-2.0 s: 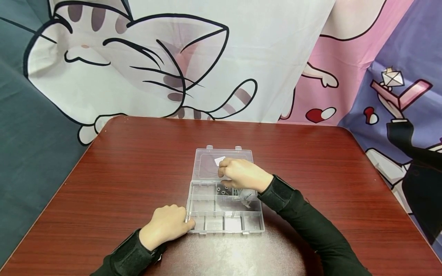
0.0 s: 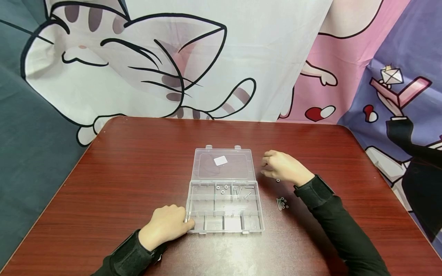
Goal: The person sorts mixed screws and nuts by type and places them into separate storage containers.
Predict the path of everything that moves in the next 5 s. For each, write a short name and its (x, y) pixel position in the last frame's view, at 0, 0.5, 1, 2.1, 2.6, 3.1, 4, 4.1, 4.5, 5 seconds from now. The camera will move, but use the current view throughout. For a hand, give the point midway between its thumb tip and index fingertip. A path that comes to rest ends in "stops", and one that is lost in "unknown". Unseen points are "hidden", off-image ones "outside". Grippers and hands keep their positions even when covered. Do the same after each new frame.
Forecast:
small silver nut: (278, 180) (278, 180) hidden (277, 178) (268, 170) hidden hidden hidden hidden (224, 187)
right hand: (258, 171) (269, 174) (273, 180) (273, 177) (265, 170) (250, 168) (226, 175) (224, 176) (218, 179) (218, 179)

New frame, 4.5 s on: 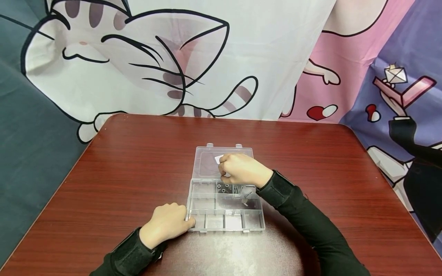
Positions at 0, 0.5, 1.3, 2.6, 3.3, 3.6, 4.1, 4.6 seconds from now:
right hand: (219, 178) (219, 178) (222, 176) (255, 169) (270, 179) (274, 191) (274, 202) (273, 205)

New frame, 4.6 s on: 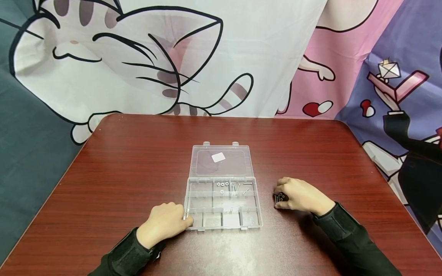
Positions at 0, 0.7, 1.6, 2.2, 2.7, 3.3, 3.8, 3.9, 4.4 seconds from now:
thin silver screw: (276, 199) (275, 199) (274, 193) (249, 178) (217, 173) (204, 176) (200, 182) (200, 184) (196, 190)
right hand: (270, 202) (270, 202) (270, 195) (246, 181) (214, 177) (201, 177) (203, 175) (203, 175) (214, 167)

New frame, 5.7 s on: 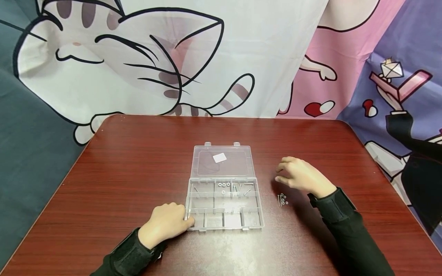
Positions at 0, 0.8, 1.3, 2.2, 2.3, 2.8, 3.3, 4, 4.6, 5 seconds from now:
thin silver screw: (278, 201) (278, 201) (278, 201) (277, 200) (277, 199) (275, 188) (261, 174) (239, 167) (213, 175) (199, 181)
right hand: (271, 177) (273, 202) (273, 202) (274, 202) (274, 201) (273, 191) (259, 177) (235, 168) (210, 176) (197, 183)

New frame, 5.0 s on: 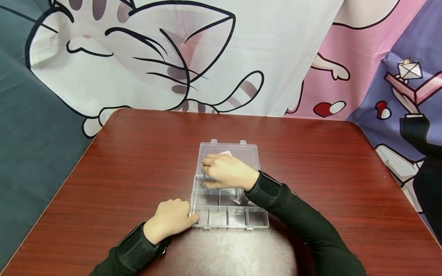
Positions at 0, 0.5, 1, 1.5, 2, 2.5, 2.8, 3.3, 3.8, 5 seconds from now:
thin silver screw: (204, 179) (207, 181) (210, 184) (213, 186) stops
right hand: (203, 180) (202, 179) (203, 177) (215, 171) (244, 164) (268, 174) (276, 182) (282, 199) (282, 204) (284, 205)

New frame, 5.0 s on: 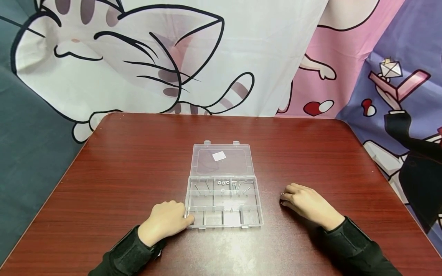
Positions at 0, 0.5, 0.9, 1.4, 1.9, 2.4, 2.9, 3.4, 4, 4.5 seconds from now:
thin silver screw: (280, 201) (279, 199) (278, 197) (278, 189) (269, 176) (246, 165) (220, 166) (198, 175) (196, 178) (192, 184)
right hand: (277, 202) (279, 202) (277, 200) (276, 191) (267, 176) (244, 165) (217, 165) (196, 173) (193, 174) (193, 175)

